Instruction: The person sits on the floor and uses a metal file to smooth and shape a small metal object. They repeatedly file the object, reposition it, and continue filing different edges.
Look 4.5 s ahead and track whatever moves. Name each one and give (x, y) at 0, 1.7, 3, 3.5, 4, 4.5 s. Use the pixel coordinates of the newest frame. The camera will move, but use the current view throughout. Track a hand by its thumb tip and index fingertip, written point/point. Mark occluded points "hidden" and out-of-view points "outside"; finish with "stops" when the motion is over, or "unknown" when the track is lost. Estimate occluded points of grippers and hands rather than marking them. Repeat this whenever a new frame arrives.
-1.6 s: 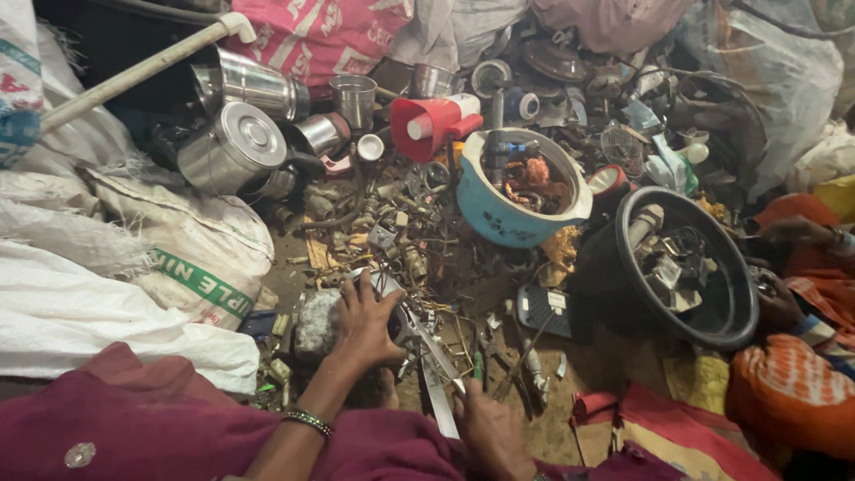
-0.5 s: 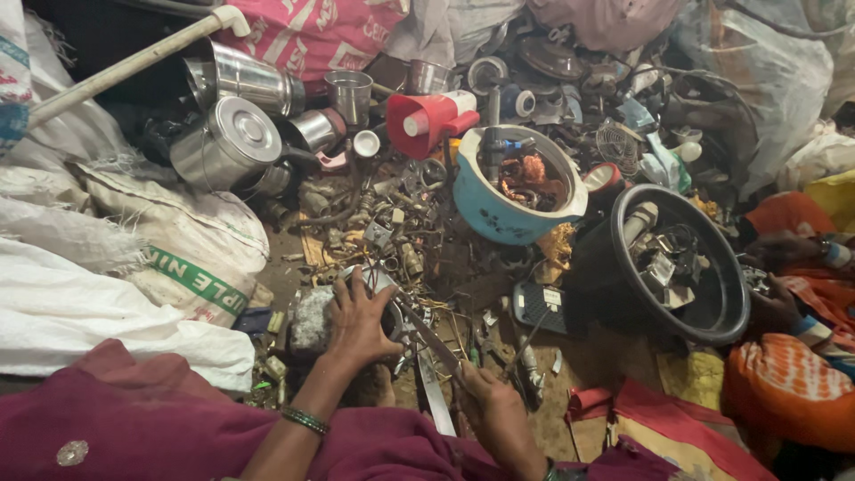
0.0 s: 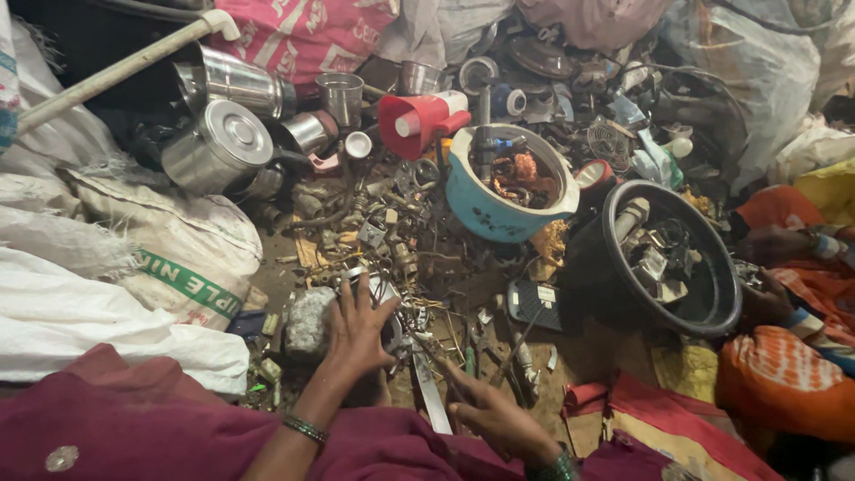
steel knife-like file: (442, 362) (462, 319) (441, 340) (430, 338) (423, 339) (421, 346)
round metal motor part: (382, 314) (367, 304) (370, 308) (358, 305) stops
left hand: (390, 362)/(398, 298) (354, 336)/(350, 292) (376, 337)/(358, 267) (377, 339)/(361, 267) stops
right hand: (451, 409)/(444, 355) (479, 375)/(471, 357) (465, 378)/(465, 343) (455, 375)/(454, 346) (453, 379)/(452, 349) (437, 383)/(437, 352)

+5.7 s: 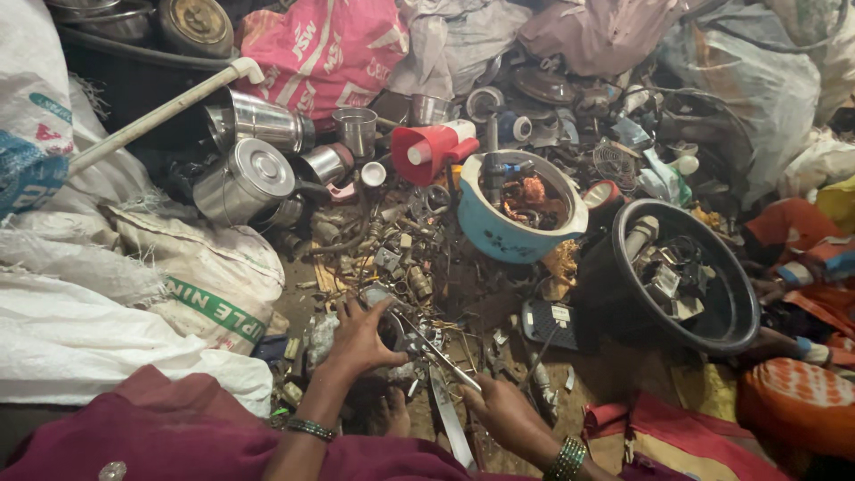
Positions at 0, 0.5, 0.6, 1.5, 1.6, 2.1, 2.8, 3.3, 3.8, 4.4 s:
steel knife-like file: (444, 359) (447, 359) (448, 360) (458, 354) (460, 355) (453, 356) (455, 359) (454, 356) (454, 362) (450, 380)
right hand: (464, 391)/(473, 395) (465, 388)/(484, 395) (466, 388)/(483, 396) (479, 380)/(495, 373) (478, 380)/(486, 380) (480, 401)/(478, 380) (480, 405)/(480, 368) (480, 404)/(479, 366) (479, 404)/(478, 373) (461, 418)/(458, 426)

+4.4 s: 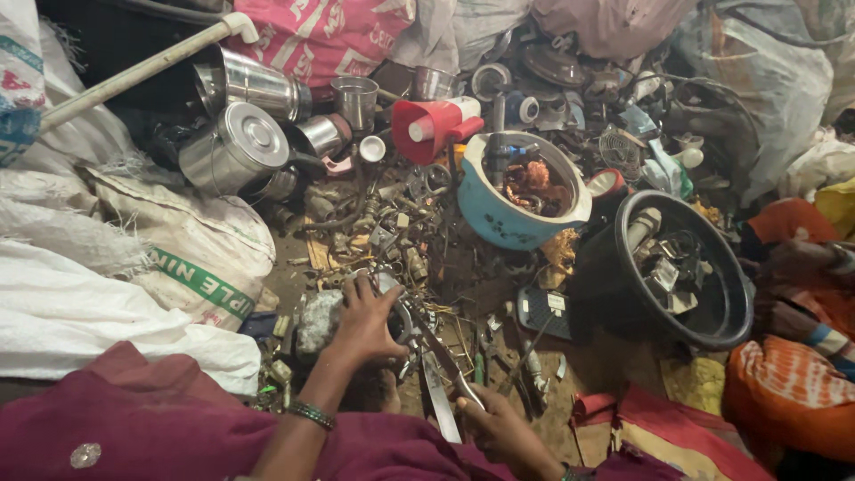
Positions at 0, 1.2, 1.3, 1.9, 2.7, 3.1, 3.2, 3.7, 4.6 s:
right hand: (458, 402)/(453, 409) (468, 401)/(479, 366) (474, 398)/(464, 373) (472, 401)/(473, 366) (476, 383)/(482, 369) (470, 390)/(475, 383) (469, 391)/(480, 374) (485, 380)/(485, 362) (486, 394)/(473, 373)

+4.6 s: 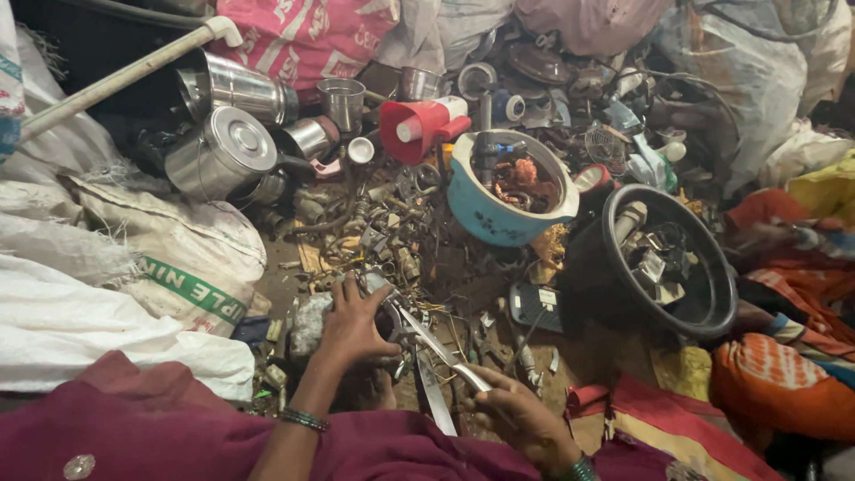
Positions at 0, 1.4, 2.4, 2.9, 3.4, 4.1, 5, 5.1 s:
right hand: (484, 390)/(470, 370) (477, 389)/(476, 346) (472, 389)/(463, 351) (465, 381)/(455, 350) (456, 372)/(449, 380) (477, 367)/(470, 334) (484, 403)/(459, 356) (482, 401)/(460, 355)

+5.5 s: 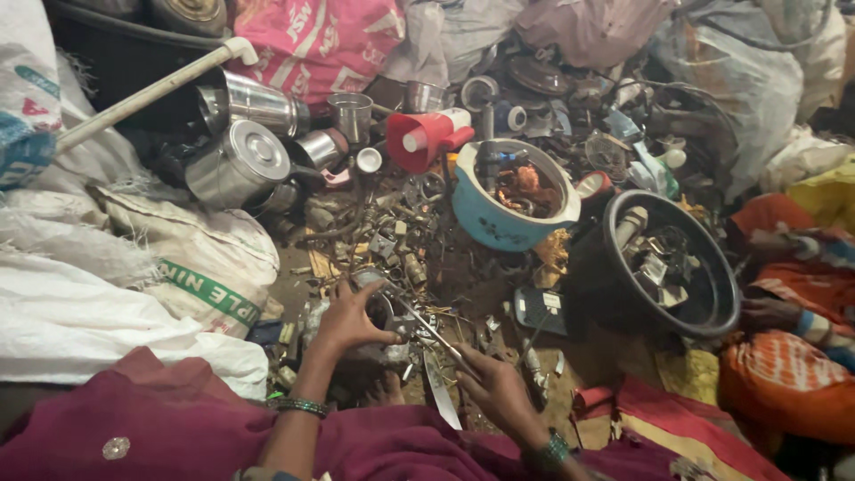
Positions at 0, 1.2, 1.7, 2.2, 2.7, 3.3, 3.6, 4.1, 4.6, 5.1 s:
steel knife-like file: (441, 342) (447, 329) (445, 331) (475, 300) (462, 357) stops
dark metal pliers: (525, 353) (525, 353) (525, 353) (525, 353) (525, 353) (525, 353) (525, 353) (511, 346) (501, 351) (475, 381)
right hand: (455, 372)/(458, 337) (465, 374)/(460, 344) (464, 375)/(461, 346) (486, 352)/(484, 327) (507, 355)/(513, 337) (495, 352)/(496, 355) (497, 360)/(502, 361) (506, 349)/(511, 348) (522, 325)/(513, 318) (484, 351)/(478, 325)

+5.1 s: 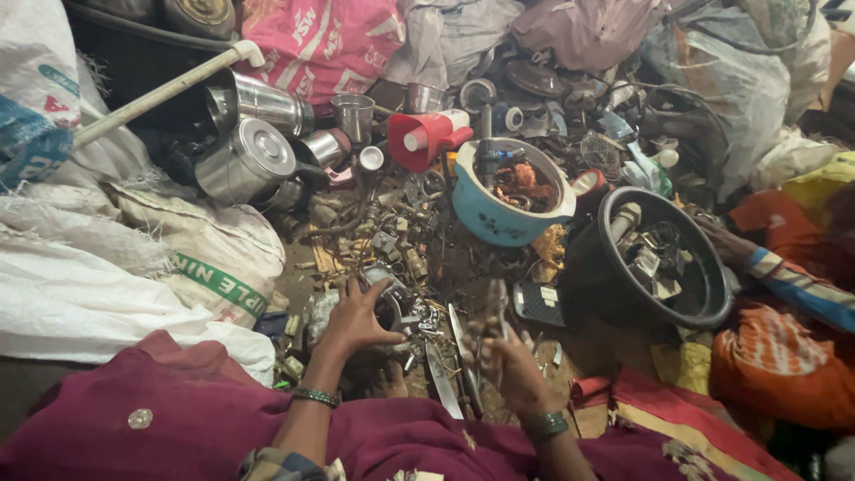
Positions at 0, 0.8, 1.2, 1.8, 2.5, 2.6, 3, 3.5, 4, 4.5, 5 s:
dark metal pliers: (492, 334) (442, 345) (439, 345) (437, 345) (432, 336) (428, 335) (424, 334) (402, 327) (403, 325) (408, 324) (411, 318)
left hand: (400, 344)/(389, 278) (399, 352)/(397, 286) (398, 357)/(399, 288) (399, 357)/(400, 287) (397, 359)/(402, 290) (397, 358)/(401, 290) (396, 358)/(404, 293) (395, 358)/(402, 291) (394, 358)/(402, 291) (394, 359)/(402, 292) (398, 348)/(399, 284)
right hand: (486, 344)/(480, 320) (449, 380)/(432, 367) (448, 376)/(432, 363) (445, 370)/(434, 358) (446, 364)/(439, 361) (443, 366)/(437, 371) (441, 368)/(447, 385) (441, 370)/(433, 388) (444, 361)/(437, 373) (443, 363)/(444, 383) (446, 360)/(442, 370)

